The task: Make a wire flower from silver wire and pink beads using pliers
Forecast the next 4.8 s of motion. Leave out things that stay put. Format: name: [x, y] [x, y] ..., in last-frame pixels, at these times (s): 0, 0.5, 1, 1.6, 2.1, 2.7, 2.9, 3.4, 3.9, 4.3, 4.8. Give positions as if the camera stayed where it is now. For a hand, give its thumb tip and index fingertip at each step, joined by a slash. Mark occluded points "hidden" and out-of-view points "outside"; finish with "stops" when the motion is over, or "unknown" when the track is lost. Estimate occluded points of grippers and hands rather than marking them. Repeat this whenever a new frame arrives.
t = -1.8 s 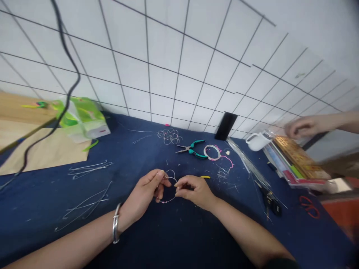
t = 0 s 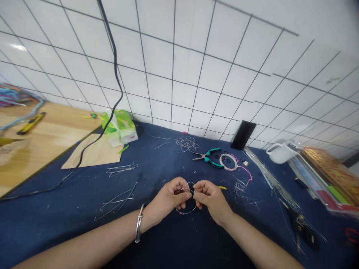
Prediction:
silver wire ring with petal loops and pink beads: [186, 200] [184, 204] [185, 203] [184, 202] [184, 203] [185, 203] [185, 201] [188, 202] [185, 208] [186, 210] [188, 211]
left hand: [192, 193]/[189, 191] [190, 191]/[189, 194] [190, 189]/[188, 192] [189, 189]/[187, 192] [190, 190]/[188, 193] [189, 191]/[188, 195] [190, 190]/[188, 193] [192, 194]/[191, 194] [188, 188]/[188, 197] stops
right hand: [195, 196]/[196, 189] [195, 193]/[194, 195] [196, 194]/[195, 196] [195, 198]/[194, 200] [196, 196]/[195, 198] [198, 196]/[196, 204] [197, 195]/[195, 199] [200, 195]/[197, 200] [196, 198]/[193, 200] stops

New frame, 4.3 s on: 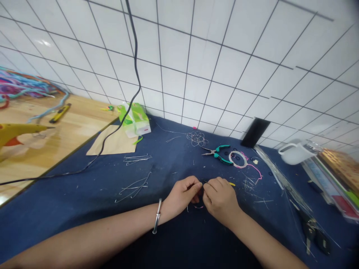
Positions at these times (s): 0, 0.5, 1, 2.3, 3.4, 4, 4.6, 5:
silver wire ring with petal loops and pink beads: [197, 201] [199, 201] [200, 202] [203, 193] [200, 199] [201, 193] [199, 195] [197, 198]
yellow-handled pliers: [231, 184] [231, 184] [231, 184] [231, 184] hidden [218, 184] [223, 193] [219, 194]
left hand: [202, 183]/[202, 191] [202, 183]/[202, 190] [201, 182]/[201, 189] [202, 187]/[206, 190] [201, 183]/[204, 187] [199, 179]/[203, 184] [199, 177]/[202, 183] [200, 181]/[200, 187]
right hand: [207, 190]/[207, 193] [207, 190]/[205, 192] [205, 190]/[206, 192] [208, 187]/[205, 183] [209, 186]/[209, 184] [222, 189]/[221, 184] [219, 198]/[216, 187] [219, 198]/[218, 188]

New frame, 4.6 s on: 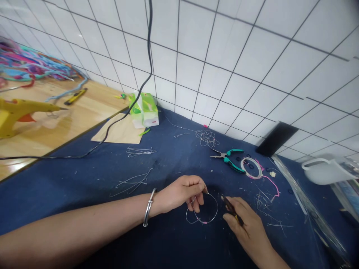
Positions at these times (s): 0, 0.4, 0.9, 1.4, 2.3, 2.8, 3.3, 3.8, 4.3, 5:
silver wire ring with petal loops and pink beads: [203, 208] [200, 211] [201, 214] [201, 215] [204, 214] [209, 211] [214, 207] [214, 205] [212, 204] [202, 207]
yellow-handled pliers: [234, 212] [228, 212] [226, 208] [225, 208] [230, 208] [235, 209] [239, 207] [238, 206] [238, 207] [231, 214]
left hand: [205, 186]/[208, 193] [206, 190]/[206, 198] [207, 192]/[208, 200] [207, 193]/[208, 201] [206, 189]/[210, 199] [208, 188]/[212, 196] [209, 190]/[207, 194] [209, 189]/[206, 195] [208, 188]/[206, 193] [208, 189]/[209, 196]
right hand: [227, 216]/[224, 200] [227, 215]/[226, 202] [226, 213]/[226, 202] [227, 214]/[227, 201] [231, 212]/[230, 202] [235, 211]/[234, 201] [239, 208]/[238, 200] [238, 208]/[238, 199] [237, 208]/[237, 200] [227, 215]/[226, 206]

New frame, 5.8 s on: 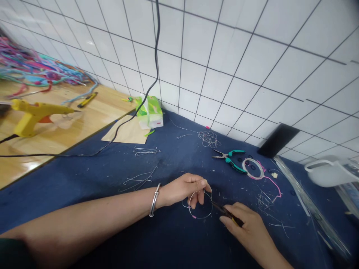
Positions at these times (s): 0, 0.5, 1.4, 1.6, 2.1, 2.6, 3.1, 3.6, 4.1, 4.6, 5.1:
silver wire ring with petal loops and pink beads: [200, 204] [199, 202] [202, 200] [201, 200] [201, 201] [201, 201] [198, 203] [208, 222] [211, 190] [201, 192] [199, 194]
yellow-handled pliers: [231, 216] [229, 214] [231, 211] [230, 212] [231, 213] [231, 214] [229, 211] [248, 215] stops
left hand: [207, 181]/[212, 194] [206, 177]/[211, 191] [205, 176]/[207, 188] [204, 176]/[207, 188] [205, 177]/[205, 188] [205, 177]/[204, 188] [205, 176]/[204, 187] [224, 185]/[219, 197] [192, 186]/[196, 184] [192, 186]/[192, 192] [191, 190]/[190, 196]
right hand: [225, 218]/[223, 218] [224, 217]/[222, 215] [227, 215]/[226, 218] [226, 215]/[226, 219] [226, 216]/[225, 219] [225, 216]/[224, 219] [227, 216]/[227, 202] [230, 198]/[226, 209] [235, 180]/[228, 189] [219, 190]/[213, 195] [216, 190]/[211, 194]

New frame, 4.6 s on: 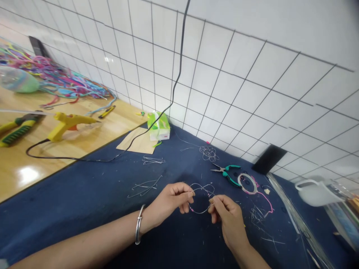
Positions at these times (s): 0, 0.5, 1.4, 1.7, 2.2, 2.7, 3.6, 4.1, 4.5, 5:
silver wire ring with petal loops and pink beads: [200, 199] [198, 201] [198, 204] [198, 205] [197, 207] [195, 211] [193, 215] [193, 215] [192, 217] [192, 219]
left hand: [194, 193]/[194, 198] [192, 196]/[191, 202] [191, 202]/[193, 205] [192, 201]/[194, 204] [189, 207]/[195, 202] [196, 207]/[196, 204] [194, 210]/[198, 208] [195, 209]/[197, 206] [196, 211]/[197, 208] [195, 212]/[196, 209]
right hand: [215, 198]/[210, 203] [212, 199]/[208, 202] [213, 198]/[205, 201] [212, 199]/[204, 202] [211, 199]/[206, 204] [209, 200]/[206, 208] [206, 204]/[204, 210] [206, 204]/[203, 211] [205, 205]/[203, 213] [205, 205]/[203, 214]

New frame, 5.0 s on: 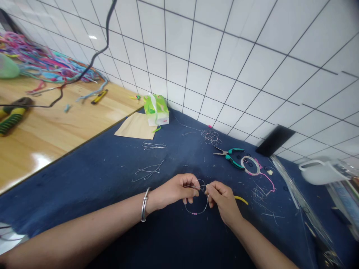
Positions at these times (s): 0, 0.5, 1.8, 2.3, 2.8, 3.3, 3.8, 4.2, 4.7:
silver wire ring with petal loops and pink beads: [196, 199] [196, 202] [190, 190] [189, 190] [188, 194] [189, 200] stops
yellow-handled pliers: [239, 199] [239, 199] [223, 196] [226, 220] [232, 210] [212, 197] stops
left hand: [199, 193]/[200, 190] [199, 194]/[201, 190] [194, 177]/[195, 177] [193, 172]/[194, 178] [193, 176]/[193, 181] [194, 179]/[195, 184] [197, 181]/[196, 186] stops
right hand: [209, 186]/[207, 194] [207, 187]/[206, 195] [230, 206]/[225, 193] [226, 231]/[228, 205] [228, 210]/[229, 203] [212, 200]/[213, 193] stops

